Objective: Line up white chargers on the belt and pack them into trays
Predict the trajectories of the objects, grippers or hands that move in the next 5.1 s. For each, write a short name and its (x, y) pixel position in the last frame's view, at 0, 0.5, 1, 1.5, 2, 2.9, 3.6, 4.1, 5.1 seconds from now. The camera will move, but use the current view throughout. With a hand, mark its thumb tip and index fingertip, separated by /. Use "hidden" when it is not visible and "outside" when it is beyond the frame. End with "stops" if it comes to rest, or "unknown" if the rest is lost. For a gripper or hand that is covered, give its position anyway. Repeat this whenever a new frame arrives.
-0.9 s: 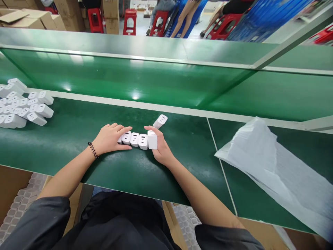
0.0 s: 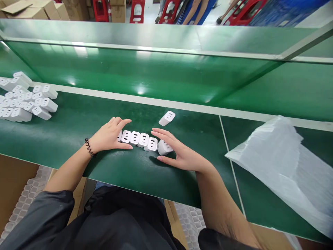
white USB charger: (152, 144) (152, 144) (152, 145) (152, 145) (154, 146) (154, 147) (155, 144) (171, 130) (149, 134)
white USB charger: (164, 147) (165, 153) (161, 148) (163, 149) (163, 150) (162, 152) (166, 149) (180, 136) (161, 149)
left hand: (131, 147)/(130, 122) (118, 141)/(123, 122) (127, 138)/(131, 128) (117, 142)/(131, 123) (124, 149)/(135, 119) (138, 147)/(140, 135) (139, 150)/(145, 137) stops
right hand: (158, 157)/(151, 132) (163, 159)/(152, 138) (155, 155)/(149, 134) (161, 159)/(152, 136) (156, 154)/(151, 135) (154, 154)/(152, 141) (157, 149)/(155, 138) (170, 140)/(173, 122) (155, 145)/(160, 131)

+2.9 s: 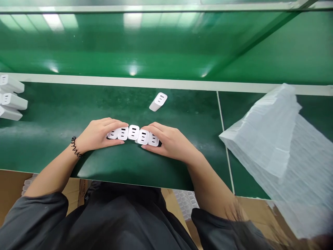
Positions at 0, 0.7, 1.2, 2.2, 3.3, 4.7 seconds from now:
white USB charger: (134, 133) (131, 134) (131, 134) (131, 133) (132, 133) (146, 133)
white USB charger: (144, 137) (145, 134) (161, 116) (138, 123) (139, 107) (139, 107)
white USB charger: (153, 140) (157, 136) (172, 121) (153, 136) (151, 117) (147, 113)
right hand: (143, 145)/(141, 131) (146, 140)/(144, 127) (160, 127)/(163, 106) (144, 136)/(148, 119) (150, 124)/(152, 107) (148, 138)/(146, 129)

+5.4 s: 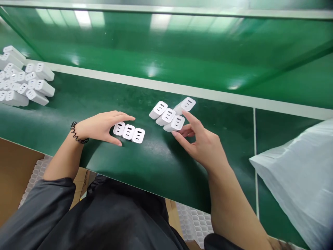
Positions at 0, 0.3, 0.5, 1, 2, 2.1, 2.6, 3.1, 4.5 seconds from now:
white USB charger: (119, 128) (119, 129) (119, 130) (119, 130) (136, 141) (136, 142) (136, 142) (136, 141) (129, 133)
white USB charger: (129, 132) (129, 132) (129, 132) (129, 133) (147, 142) (147, 142) (147, 144) (148, 142) (140, 136)
white USB charger: (138, 135) (138, 135) (138, 135) (138, 135) (159, 142) (159, 142) (159, 143) (160, 143) (157, 142)
left hand: (122, 143)/(134, 119) (120, 139)/(132, 124) (120, 138)/(132, 125) (122, 142)/(135, 125) (144, 149)/(149, 136) (145, 150)/(149, 136) (146, 149)/(149, 137) (147, 154)/(148, 135) (139, 141)/(145, 130)
right hand: (175, 132)/(181, 112) (174, 132)/(174, 117) (174, 132)/(173, 118) (174, 132)/(173, 118) (155, 147)/(154, 135) (155, 148)/(155, 136) stops

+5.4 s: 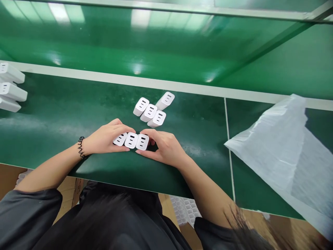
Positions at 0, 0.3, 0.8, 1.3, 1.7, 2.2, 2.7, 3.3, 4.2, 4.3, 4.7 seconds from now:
white USB charger: (120, 139) (121, 139) (120, 141) (121, 139) (121, 139) (121, 139) (120, 139) (121, 137) (127, 141) stops
white USB charger: (131, 140) (132, 140) (133, 140) (133, 138) (133, 138) (133, 138) (132, 139) (132, 138) (138, 140) stops
white USB charger: (143, 142) (144, 142) (146, 141) (146, 140) (145, 140) (145, 140) (143, 141) (143, 138) (149, 137) stops
left hand: (129, 149)/(133, 134) (131, 144)/(134, 132) (133, 143)/(137, 130) (134, 147)/(134, 130) (135, 148)/(133, 130) (134, 149)/(133, 130) (132, 144)/(134, 131) (131, 149)/(134, 126) (134, 146)/(132, 135) stops
right hand: (137, 150)/(141, 137) (137, 150)/(143, 137) (140, 147)/(144, 135) (139, 147)/(142, 133) (139, 147)/(141, 132) (139, 147)/(140, 132) (139, 147)/(139, 134) (139, 147)/(139, 129) (144, 145)/(140, 128) stops

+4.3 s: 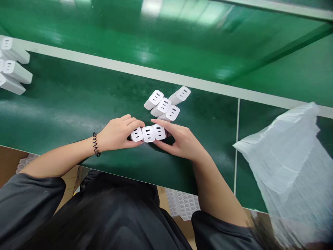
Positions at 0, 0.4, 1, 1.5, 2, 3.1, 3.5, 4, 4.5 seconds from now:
white USB charger: (149, 134) (148, 134) (148, 133) (148, 133) (147, 133) (147, 134) (192, 123) (144, 91) (144, 91)
white USB charger: (159, 132) (159, 132) (158, 132) (159, 132) (158, 131) (158, 141) (159, 140) (159, 140) (151, 140)
left hand: (143, 140)/(142, 129) (141, 140)/(142, 128) (141, 138)/(143, 126) (141, 139)/(144, 126) (137, 141)/(146, 124) (138, 144)/(151, 118) (137, 142)/(152, 115) (138, 143)/(153, 115) (141, 147)/(155, 119)
right hand: (154, 140)/(152, 122) (154, 140)/(152, 122) (153, 139)/(152, 122) (153, 139)/(152, 123) (153, 139)/(152, 122) (145, 146)/(148, 123) (181, 129)/(196, 108) (163, 126)/(177, 100) (148, 148)/(146, 131)

